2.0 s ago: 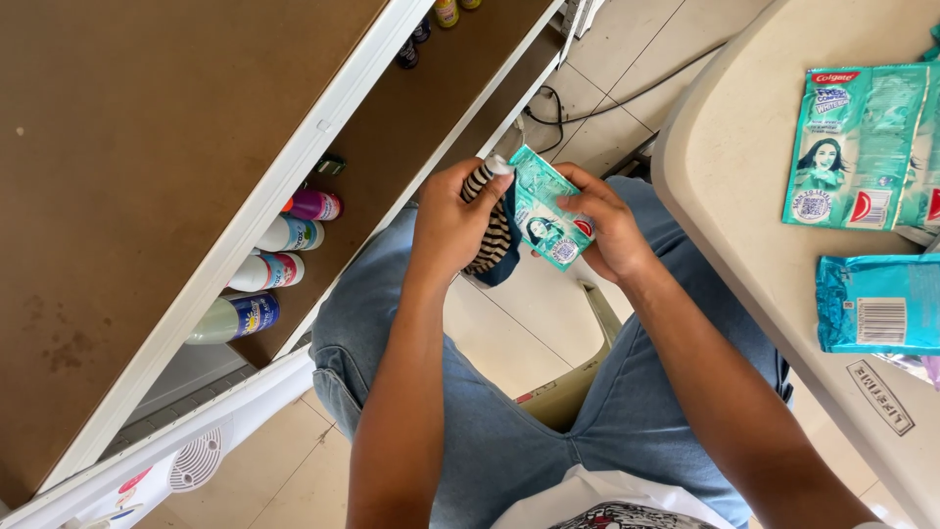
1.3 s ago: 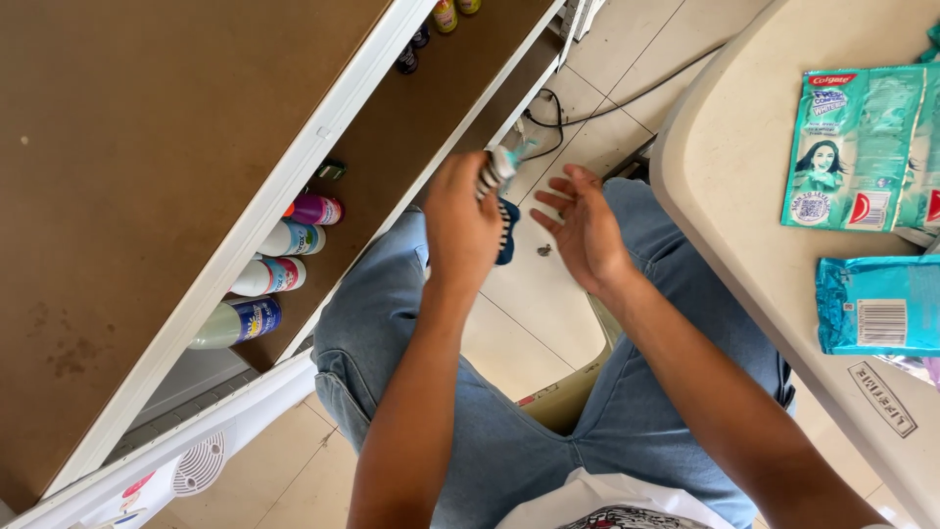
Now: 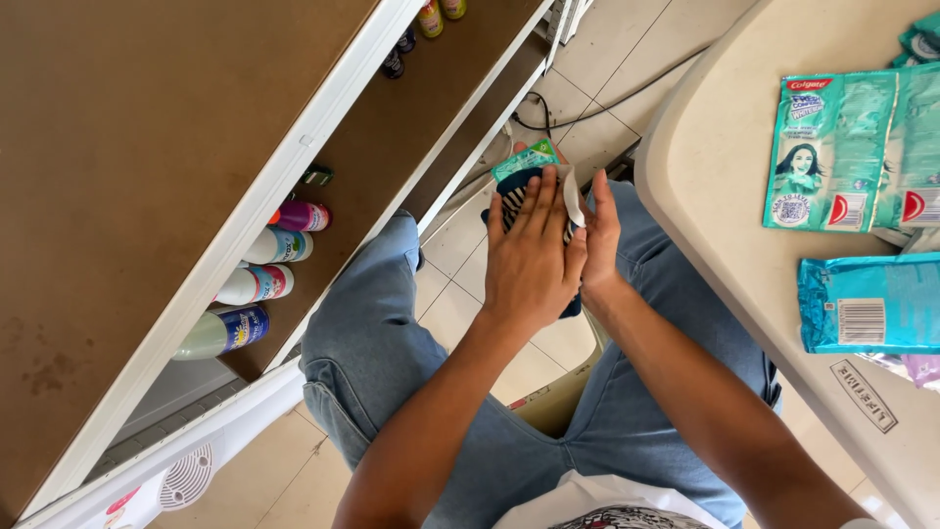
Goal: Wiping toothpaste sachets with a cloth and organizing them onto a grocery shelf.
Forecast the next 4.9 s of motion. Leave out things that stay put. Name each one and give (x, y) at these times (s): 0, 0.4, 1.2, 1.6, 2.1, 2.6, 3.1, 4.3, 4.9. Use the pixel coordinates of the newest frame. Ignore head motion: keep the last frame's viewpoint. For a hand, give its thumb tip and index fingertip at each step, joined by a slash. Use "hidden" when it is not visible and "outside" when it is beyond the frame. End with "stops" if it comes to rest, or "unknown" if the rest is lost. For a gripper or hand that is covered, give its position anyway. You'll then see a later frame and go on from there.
striped navy and white cloth: (532, 206) (509, 185) (489, 184) (518, 197) (529, 204) (514, 196) (526, 200) stops
teal Colgate toothpaste sachet: (538, 179) (565, 223) (553, 218) (561, 202) (549, 179) (556, 191) (552, 178) (572, 177) (569, 177)
left hand: (576, 223)/(553, 177) (565, 210)/(540, 160) (552, 216)/(538, 153) (559, 233)/(570, 182) (559, 243)/(585, 205) (559, 241)/(589, 208) (558, 245)/(587, 211) (542, 242)/(570, 228) (555, 243)/(584, 230)
right hand: (602, 176)/(542, 160) (595, 181)/(535, 169) (601, 169)/(522, 163) (634, 162)/(527, 155) (635, 158)/(524, 158) (644, 155)/(519, 154) (643, 150)/(526, 156) (621, 181)/(567, 113) (626, 159)/(566, 120)

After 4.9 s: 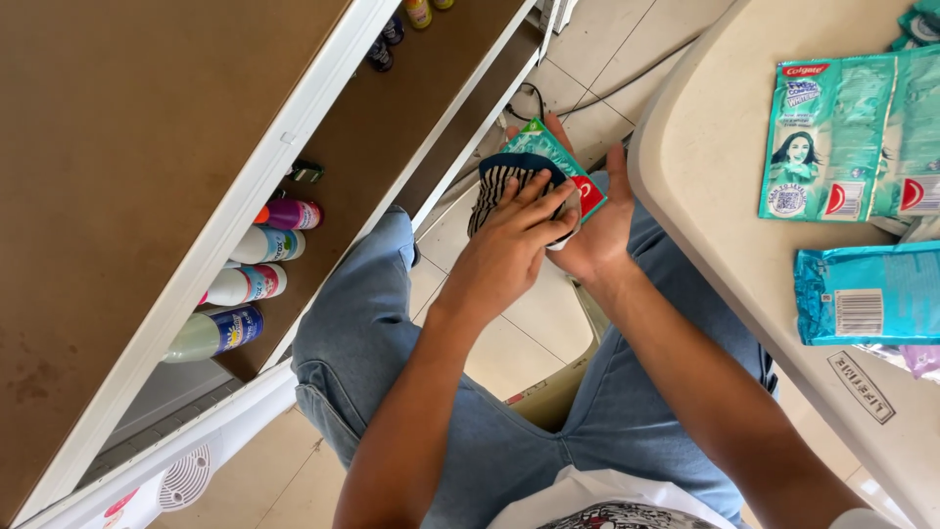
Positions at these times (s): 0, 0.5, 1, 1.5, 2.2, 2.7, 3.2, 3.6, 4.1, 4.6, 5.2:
striped navy and white cloth: (513, 190) (512, 189) (465, 168) (518, 167) (515, 164) (499, 151) (474, 140) (496, 157) (479, 143) (507, 159) (520, 165)
teal Colgate toothpaste sachet: (555, 169) (550, 170) (541, 192) (541, 188) (535, 187) (531, 194) (528, 193) (530, 201) (520, 210) (528, 210) (533, 212)
left hand: (543, 236)/(572, 223) (541, 238)/(574, 218) (470, 170)/(483, 123) (541, 190)/(525, 174) (534, 201)/(525, 181) (510, 186)/(506, 163) (489, 175)/(482, 155) (496, 173)/(486, 156) (494, 166)/(485, 156) (501, 180)/(498, 160) (517, 191)/(512, 168)
right hand: (612, 149)/(551, 112) (630, 145)/(536, 123) (578, 176)/(520, 155) (579, 184)/(537, 167) (575, 185)/(543, 181) (568, 199)/(520, 178) (573, 195)/(521, 184) (563, 196)/(516, 187) (554, 207)/(505, 195) (556, 203)/(511, 190) (588, 159)/(504, 172)

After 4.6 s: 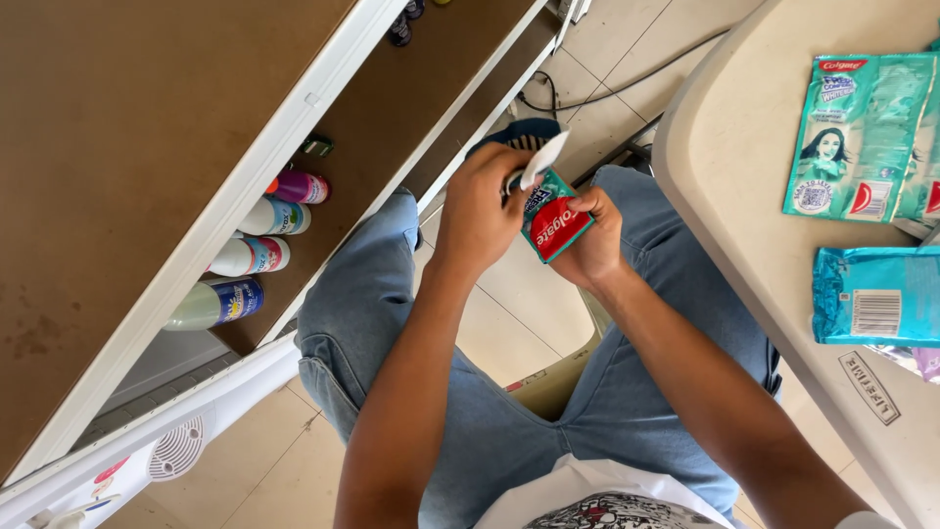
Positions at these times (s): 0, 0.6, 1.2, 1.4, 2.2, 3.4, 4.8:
striped navy and white cloth: (532, 153) (544, 159) (549, 168) (561, 172) (576, 185) (578, 196) (515, 164)
teal Colgate toothpaste sachet: (546, 206) (552, 208) (552, 203) (547, 199) (538, 176) (546, 174) (548, 206)
left hand: (524, 174)/(522, 152) (539, 186)/(536, 161) (561, 197)/(552, 177) (562, 199)/(556, 175) (578, 214)/(569, 194) (557, 210)/(560, 182) (524, 149)/(506, 148)
right hand: (575, 201)/(530, 185) (612, 158)/(525, 166) (624, 154)/(530, 161) (620, 151)/(530, 156) (625, 147)/(515, 154) (602, 163)/(542, 162) (569, 201)/(526, 168)

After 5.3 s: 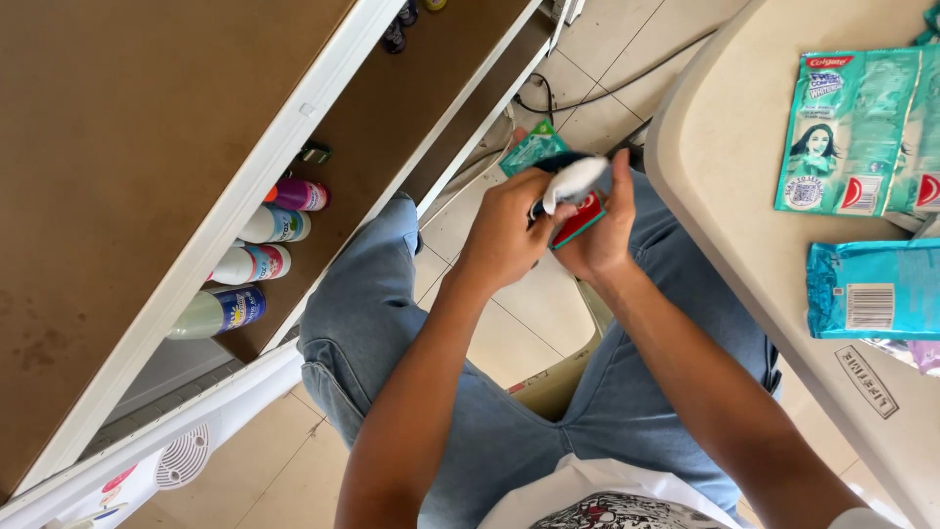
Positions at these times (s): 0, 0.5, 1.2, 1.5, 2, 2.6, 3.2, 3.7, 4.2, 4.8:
striped navy and white cloth: (567, 181) (570, 190) (571, 196) (576, 202) (528, 159) (517, 153) (506, 168) (555, 177) (500, 135) (512, 138)
teal Colgate toothpaste sachet: (551, 184) (549, 181) (552, 175) (554, 170) (553, 202) (552, 204) (554, 198) (552, 192) (538, 207) (546, 207)
left hand: (568, 198)/(557, 182) (572, 207)/(561, 192) (567, 217)/(562, 196) (556, 218)/(557, 194) (522, 173)/(513, 157) (523, 162)/(508, 152) (530, 164)/(513, 159) (571, 206)/(555, 186) (519, 153)/(507, 148) (512, 163)/(504, 145)
right hand: (614, 162)/(546, 162) (631, 148)/(552, 168) (628, 152)/(533, 146) (630, 149)/(536, 138) (585, 183)/(542, 177) (579, 197)/(535, 187) (578, 198)/(539, 143) (613, 160)/(551, 168) (563, 194)/(523, 186) (577, 196)/(531, 186)

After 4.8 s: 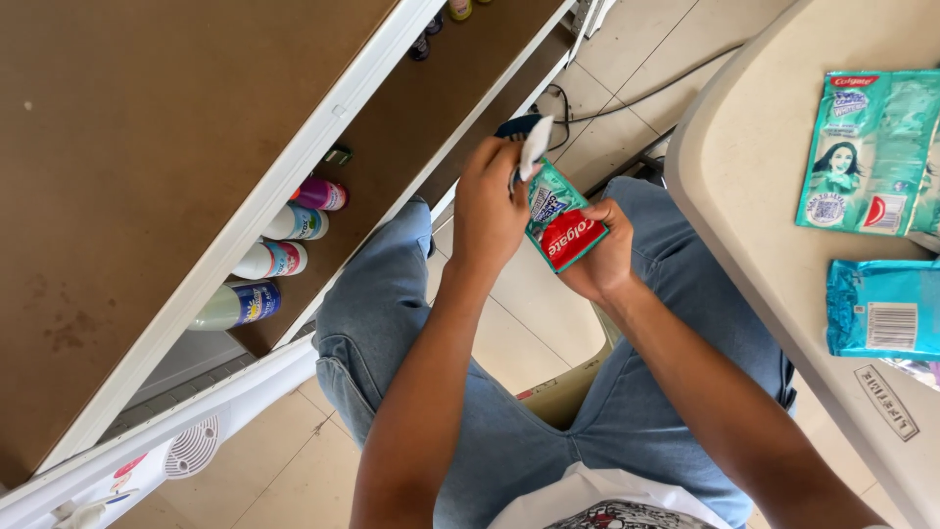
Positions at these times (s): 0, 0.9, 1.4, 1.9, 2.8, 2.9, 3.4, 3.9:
striped navy and white cloth: (529, 144) (545, 145) (578, 177) (533, 148) (504, 183) (519, 176) (547, 244) (536, 189)
teal Colgate toothpaste sachet: (560, 213) (562, 210) (578, 202) (567, 204) (580, 248) (582, 263) (595, 231) (586, 225)
left hand: (528, 168)/(520, 151) (531, 191)/(536, 159) (563, 219)/(575, 189) (534, 180)/(531, 156) (537, 177)/(533, 162) (553, 186)/(545, 172) (589, 192)/(587, 224) (549, 166)/(548, 190)
right hand: (592, 203)/(545, 193) (586, 206)/(540, 177) (658, 160)/(549, 154) (611, 200)/(562, 183) (631, 234)/(626, 208) (622, 235)/(627, 206) (653, 196)/(629, 198) (616, 247)/(642, 216)

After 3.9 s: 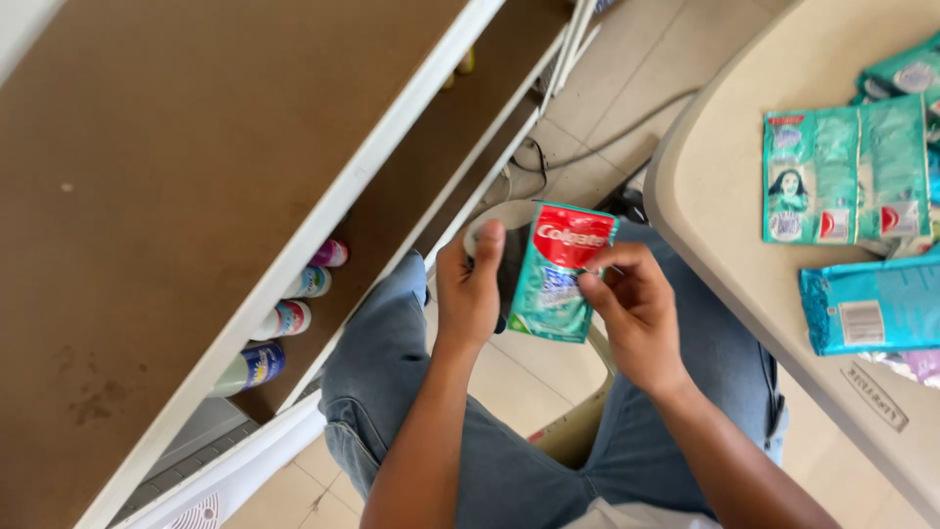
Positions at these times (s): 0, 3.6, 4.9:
striped navy and white cloth: (505, 250) hidden (598, 280)
right hand: (590, 288)/(607, 256) outside (791, 209)/(855, 176)

